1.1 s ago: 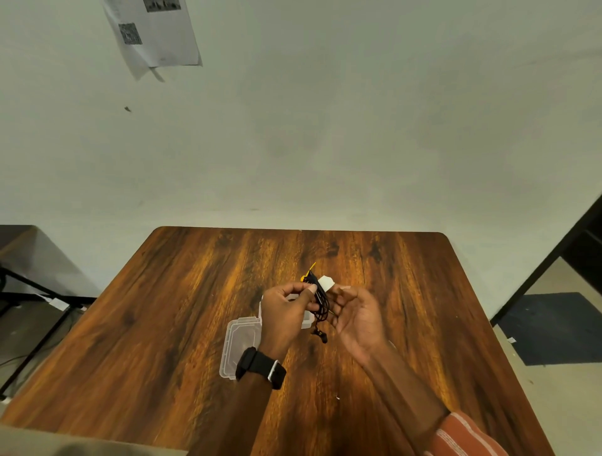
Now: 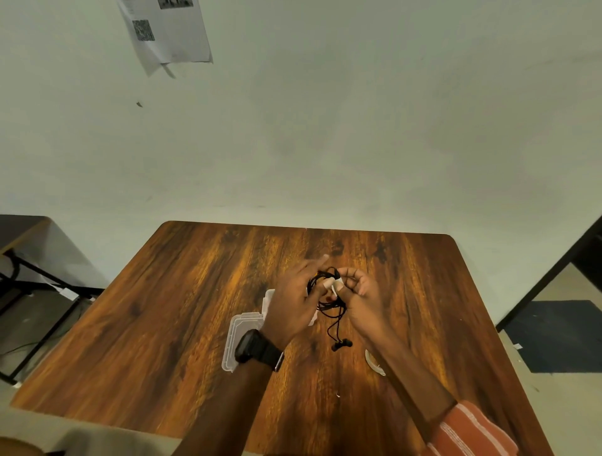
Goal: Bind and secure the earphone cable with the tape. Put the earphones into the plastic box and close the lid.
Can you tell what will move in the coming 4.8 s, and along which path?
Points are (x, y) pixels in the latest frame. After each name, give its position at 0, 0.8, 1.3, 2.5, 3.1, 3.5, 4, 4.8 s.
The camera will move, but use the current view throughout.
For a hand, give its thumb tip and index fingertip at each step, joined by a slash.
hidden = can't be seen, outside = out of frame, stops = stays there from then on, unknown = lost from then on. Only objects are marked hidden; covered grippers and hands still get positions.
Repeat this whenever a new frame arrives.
black coiled earphones: (328, 293) (268, 240) (278, 272) (288, 266) stops
clear plastic lid: (241, 339) (241, 339) (241, 339) (247, 313) (302, 297) (303, 301) (310, 315) (321, 339)
clear plastic box with orange clips: (280, 307) (280, 307) (280, 307) (280, 307) (301, 300) (302, 304) (310, 319) (321, 345)
left hand: (329, 278)/(330, 258) (286, 292)/(318, 300) (279, 296)/(280, 291) (227, 322)/(225, 322) (280, 288)/(285, 281) (280, 290)/(280, 286) (285, 309)/(286, 320) (293, 333)/(290, 340)
right hand: (336, 283)/(333, 274) (289, 252)/(289, 243) (298, 297)/(293, 295) (323, 283)/(316, 275) (327, 299)/(328, 296) (326, 299)/(328, 305) (337, 320)/(335, 321) (354, 341)/(353, 341)

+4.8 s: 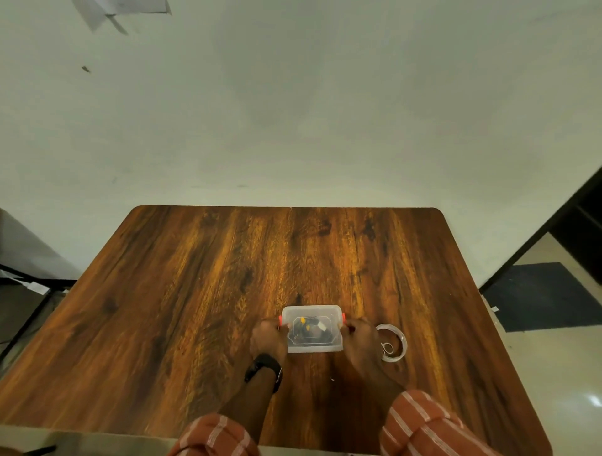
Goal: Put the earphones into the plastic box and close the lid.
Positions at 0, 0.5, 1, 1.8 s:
roll of tape: (389, 343) (375, 329) (305, 328) (306, 326)
left hand: (283, 321)/(280, 328) (303, 334)/(297, 324) (273, 318)/(277, 329) (288, 325)/(283, 321)
right hand: (347, 325)/(345, 324) (365, 352)/(360, 333) (329, 332)/(329, 325) (375, 338)/(373, 340)

